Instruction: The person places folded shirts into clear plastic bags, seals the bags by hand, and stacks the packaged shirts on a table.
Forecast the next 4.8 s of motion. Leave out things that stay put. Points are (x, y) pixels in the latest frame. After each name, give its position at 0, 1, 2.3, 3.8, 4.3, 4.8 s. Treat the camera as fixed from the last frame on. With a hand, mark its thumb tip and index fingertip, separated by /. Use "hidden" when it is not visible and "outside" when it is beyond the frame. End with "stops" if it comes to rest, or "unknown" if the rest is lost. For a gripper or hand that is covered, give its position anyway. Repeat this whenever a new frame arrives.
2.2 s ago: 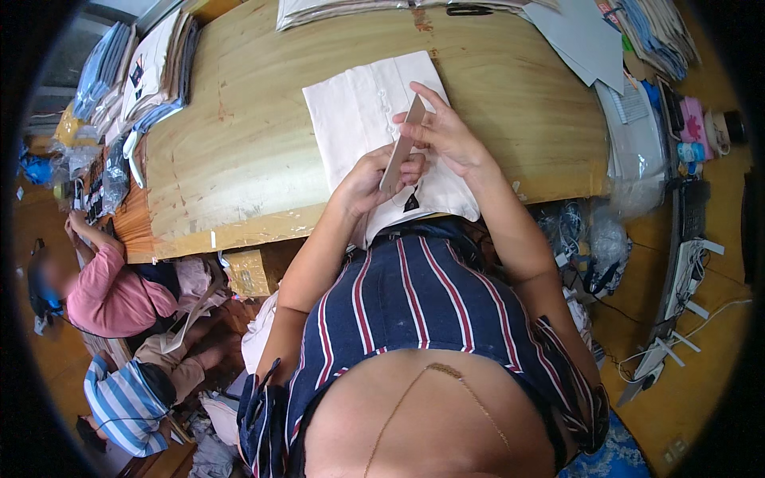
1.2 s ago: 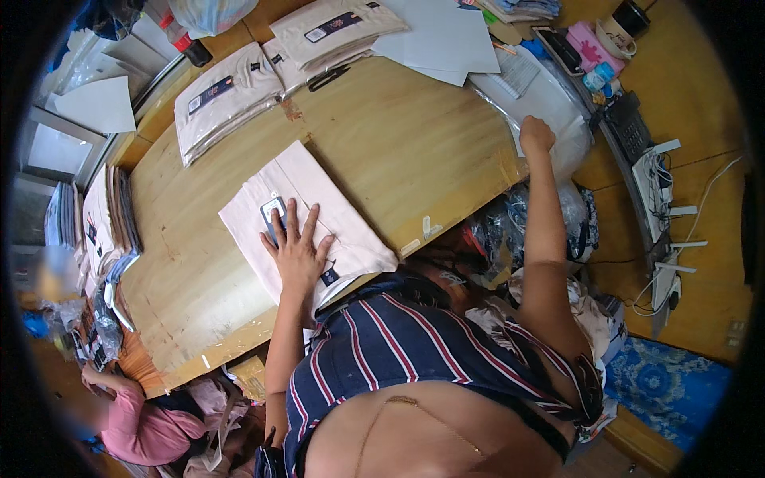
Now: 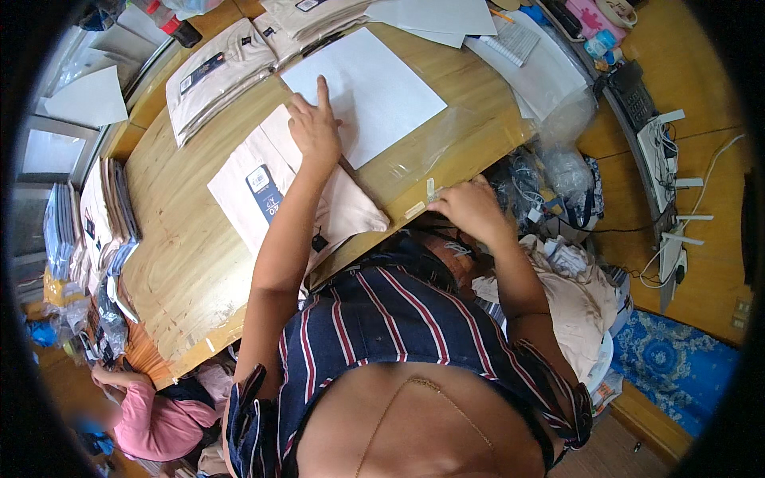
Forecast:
clear plastic bag: (377, 114) (395, 94) (379, 106) (445, 170) (334, 88) (237, 231)
white paper sheet: (363, 93) (376, 79) (365, 90) (442, 167) (451, 140) outside
left hand: (333, 121)/(320, 82) (448, 137)/(453, 113) (426, 134)/(435, 112) (405, 119)/(382, 101) (282, 83)/(282, 88) (211, 297)/(210, 303)
right hand: (433, 201)/(449, 192) (465, 131)/(464, 125) (454, 181)/(451, 176) (496, 218)/(494, 206) (519, 171)/(521, 160) (407, 80)/(432, 49)

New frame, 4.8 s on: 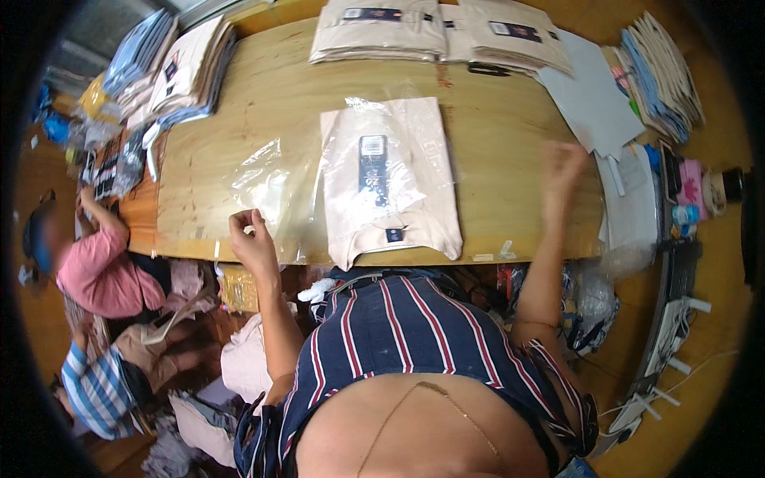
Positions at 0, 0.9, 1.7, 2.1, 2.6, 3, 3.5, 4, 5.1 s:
clear plastic bag: (335, 173) (324, 174) (329, 164) (318, 114) (304, 21) outside (365, 41) (381, 71) (378, 152)
left hand: (257, 209)/(252, 213) (387, 118)/(383, 95) (341, 87)/(342, 82) (281, 33)/(282, 24) outside outside (327, 108)/(325, 105) (331, 119)/(332, 115) (341, 218)/(336, 226)
right hand: (546, 154)/(578, 144) (418, 173)/(428, 146) (416, 110)/(402, 108) (420, 64)/(393, 58) outside outside (439, 87)/(437, 85) (450, 97)/(452, 90) (473, 221)/(473, 216)

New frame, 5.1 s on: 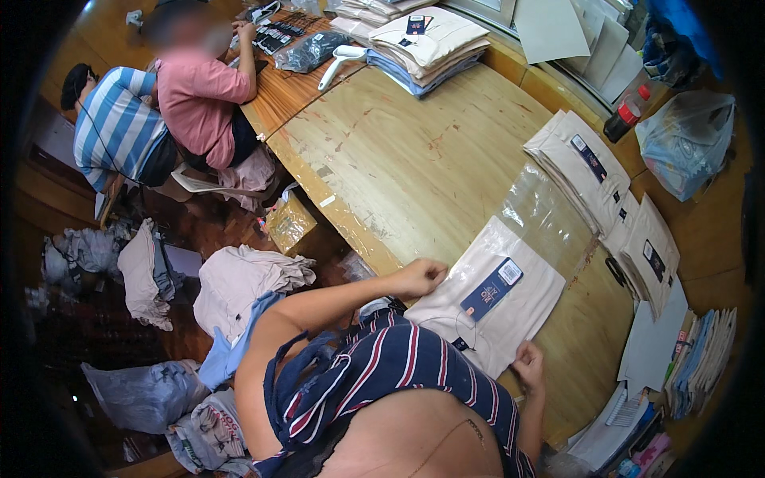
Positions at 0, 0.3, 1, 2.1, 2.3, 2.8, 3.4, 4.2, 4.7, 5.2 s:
folded pale pink shirt with tag: (490, 296) (483, 284) (426, 234) (415, 245) (415, 245) (419, 245) (544, 253) (519, 286) stops
clear plastic bag: (508, 263) (486, 279) (447, 243) (432, 257) (432, 257) (437, 257) (550, 244) (514, 286) (516, 278) (515, 279)
left hand: (441, 281)/(434, 283) (397, 309)/(395, 310) (458, 239)/(468, 225) (447, 268)/(466, 232) (448, 266)/(467, 232) (484, 244)/(495, 222) (573, 180)/(580, 150) (448, 293)/(450, 294) (470, 266)/(461, 263) (464, 264)/(472, 242)
right hand: (514, 362)/(519, 360) (494, 356)/(497, 357) (519, 323)/(523, 310) (477, 300)/(472, 280) (478, 291)/(466, 269) (498, 293)/(482, 272) (573, 307)/(594, 285) (521, 364)/(517, 362) (535, 339)/(538, 343) (533, 346)/(550, 334)

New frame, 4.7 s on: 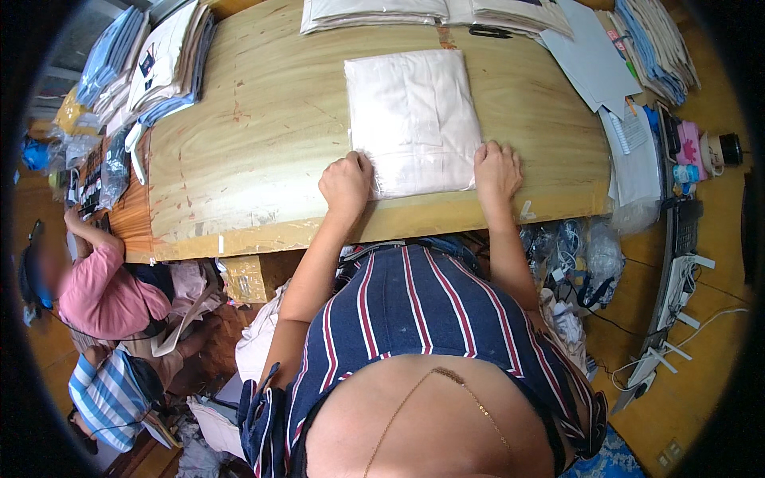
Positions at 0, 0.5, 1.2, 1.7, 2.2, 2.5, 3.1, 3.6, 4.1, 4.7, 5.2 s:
folded pale pink shirt with tag: (411, 123) (411, 125) (439, 126) (428, 162) (428, 162) (428, 162) (422, 137) outside outside stops
clear plastic bag: (411, 123) (410, 125) (439, 126) (428, 162) (428, 162) (428, 162) (422, 137) outside outside stops
left hand: (360, 158)/(353, 163) (353, 162)/(337, 141) (326, 130)/(316, 123) (424, 132)/(409, 103) (426, 145)/(417, 120) (428, 139)/(416, 109) (369, 140)/(362, 128) (354, 6)/(356, 8) (276, 16)/(281, 13) (149, 100)/(144, 111) (143, 105)/(130, 101)
right hand: (483, 148)/(489, 149) (489, 155)/(492, 132) (538, 130)/(550, 110) (443, 104)/(458, 79) (431, 125)/(439, 101) (435, 115)/(447, 93) (479, 87)/(493, 65) (526, 122)/(546, 92) (350, 80)/(345, 60) (185, 64)/(190, 67) (195, 60)/(196, 52)

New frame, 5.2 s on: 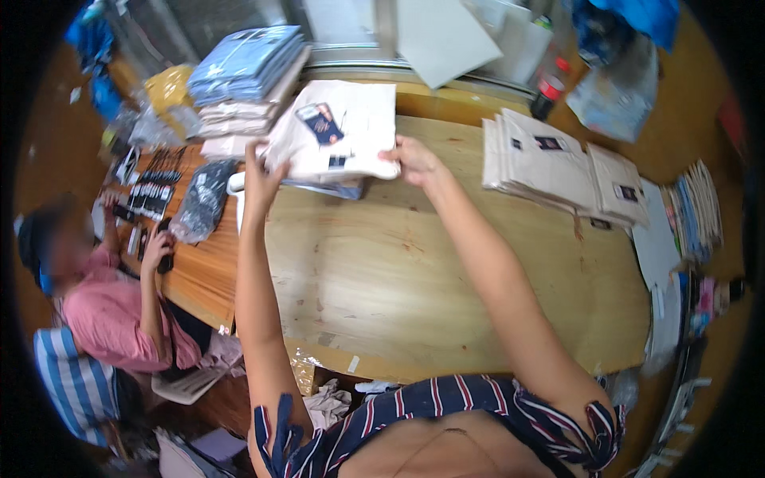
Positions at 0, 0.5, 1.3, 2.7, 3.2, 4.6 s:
folded pale pink shirt with tag: (337, 129) (524, 287) (558, 294) (544, 293) stops
clear plastic bag: hidden (674, 321) (668, 318) (617, 300) (620, 303) (606, 330)
white paper sheet: hidden (675, 315) (669, 312) (620, 285) (617, 284) (610, 320)
left hand: (286, 166)/(269, 150) (472, 351)/(476, 335) (546, 331)/(556, 311) (602, 335)/(614, 318) (607, 319)/(616, 310) (600, 346)/(608, 329)
right hand: (376, 157)/(370, 144) (573, 321)/(571, 314) (693, 305)/(690, 306) (615, 331)/(617, 327) (612, 350)/(615, 345) (593, 389)/(592, 384)

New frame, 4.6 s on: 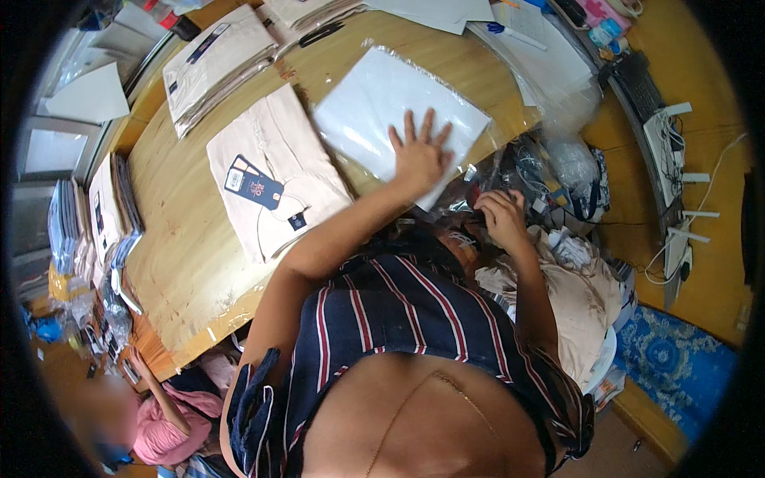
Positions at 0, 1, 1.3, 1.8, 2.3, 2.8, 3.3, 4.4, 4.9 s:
clear plastic bag: (406, 137) (414, 162) (266, 177) (241, 273) (243, 272) (275, 260) (276, 257) (170, 207) (160, 213)
white paper sheet: (398, 123) (429, 163) (479, 40) outside stops
left hand: (450, 153)/(447, 125) (342, 121)/(340, 116) (201, 261)/(203, 265) (256, 231)/(244, 227) (244, 205)/(240, 180) (264, 201)/(244, 186) (267, 198)/(255, 191) (131, 220)/(95, 160) (126, 238)/(82, 178)
right hand: (487, 207)/(479, 203) (507, 185)/(504, 181) (541, 76)/(539, 77) (323, 236)/(290, 206) (317, 290)/(310, 277) (355, 202)/(353, 201) (356, 183)/(345, 184) (229, 42)/(232, 45) (223, 29)/(225, 35)

